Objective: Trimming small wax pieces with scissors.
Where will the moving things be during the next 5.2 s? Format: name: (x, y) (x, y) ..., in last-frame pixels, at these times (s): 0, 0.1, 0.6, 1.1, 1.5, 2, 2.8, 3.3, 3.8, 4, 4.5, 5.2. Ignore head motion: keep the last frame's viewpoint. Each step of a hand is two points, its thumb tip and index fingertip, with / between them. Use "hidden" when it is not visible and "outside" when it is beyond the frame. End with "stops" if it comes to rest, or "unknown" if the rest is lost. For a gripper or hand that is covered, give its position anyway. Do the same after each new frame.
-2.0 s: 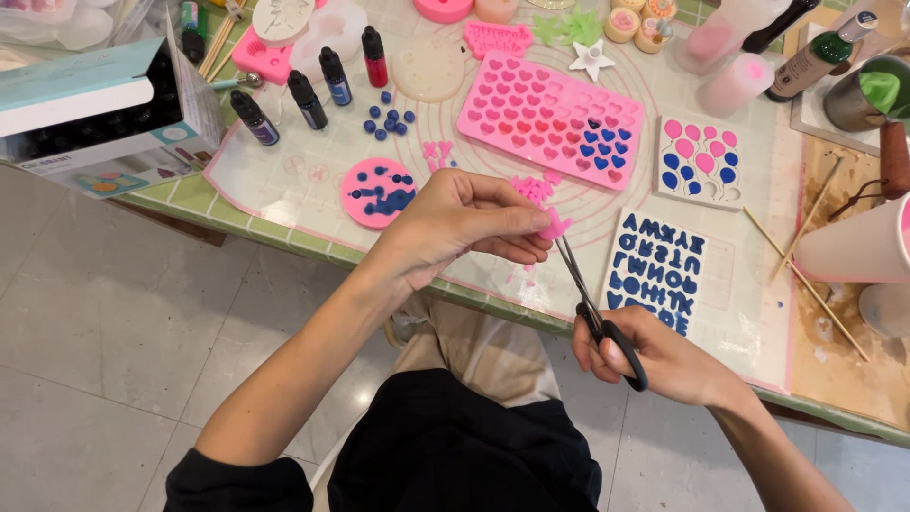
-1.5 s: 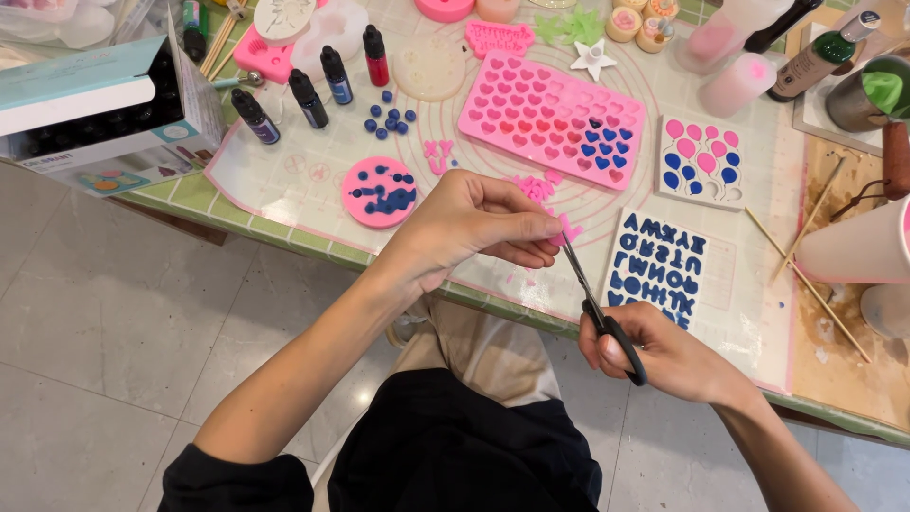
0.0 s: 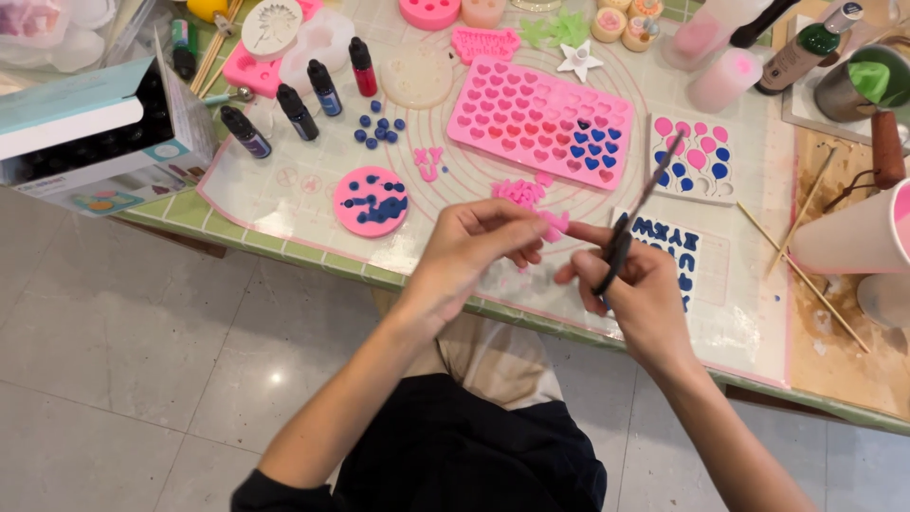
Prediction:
black-handled scissors: (630, 223) (622, 220) (599, 228) (570, 221) (610, 253) (673, 248) (663, 239) (685, 252) (681, 249) (681, 251) (668, 237) (677, 255)
small pink wax letter piece: (555, 225) (567, 234) (557, 239) (553, 239) (549, 240) (564, 253) (565, 241) (573, 257) (569, 254) stops
left hand: (533, 229)/(545, 226) (545, 240)/(555, 236) (542, 241)/(550, 235) (511, 220)/(523, 220) (525, 238)/(539, 238) (541, 248)/(554, 250) (558, 252)/(562, 229) (557, 248)/(561, 236) (555, 246)/(562, 236) (557, 247)/(565, 240) (535, 253)/(559, 237) (559, 247)/(566, 238)
right hand: (579, 264)/(560, 245) (570, 256)/(558, 241) (557, 258)/(549, 255) (544, 255)/(538, 235) (551, 254)/(552, 226) (570, 256)/(573, 242) (579, 251)/(567, 258) (596, 253)/(586, 240) (585, 243)/(576, 241) (584, 249)/(579, 247) (580, 245)/(572, 254) (576, 255)/(567, 259)

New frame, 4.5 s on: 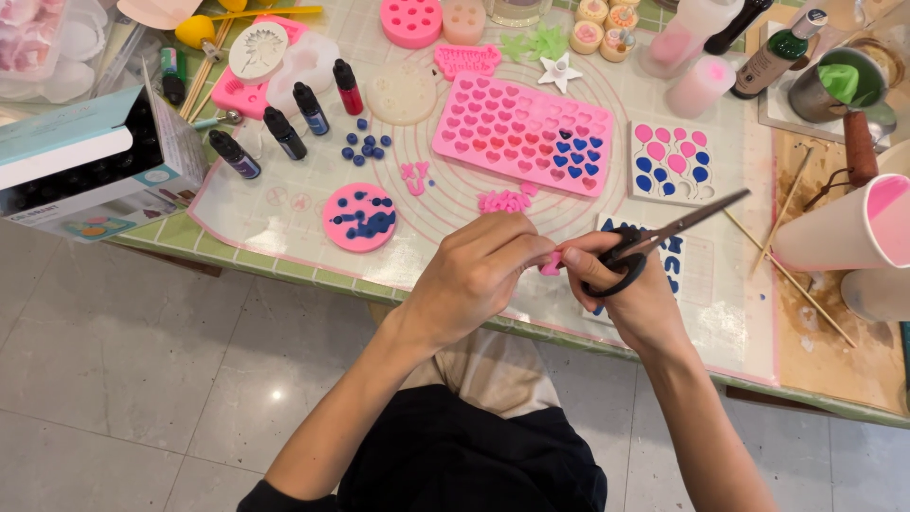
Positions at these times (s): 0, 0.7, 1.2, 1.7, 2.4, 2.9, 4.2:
black-handled scissors: (654, 239) (663, 257) (663, 264) (663, 267) (635, 258) (647, 266) (650, 272)
left hand: (523, 262)/(545, 246) (546, 255)/(552, 246) (561, 267)/(557, 246) (559, 267)/(551, 253) (533, 261)/(535, 251) (554, 261)/(545, 238) (541, 270)/(556, 258)
right hand: (569, 250)/(562, 259) (564, 261)/(556, 265) (578, 248)/(565, 248) (575, 253)/(559, 255) (559, 256)/(545, 258) (575, 256)/(561, 259) (563, 278)/(551, 286)

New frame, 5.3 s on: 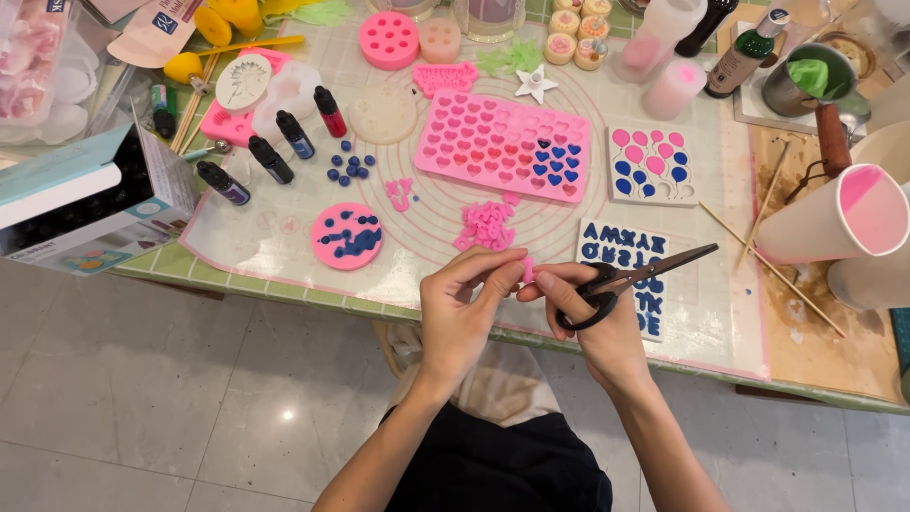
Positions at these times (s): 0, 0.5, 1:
left hand: (519, 270)/(524, 251) (522, 270)/(528, 256) (464, 220)/(464, 217)

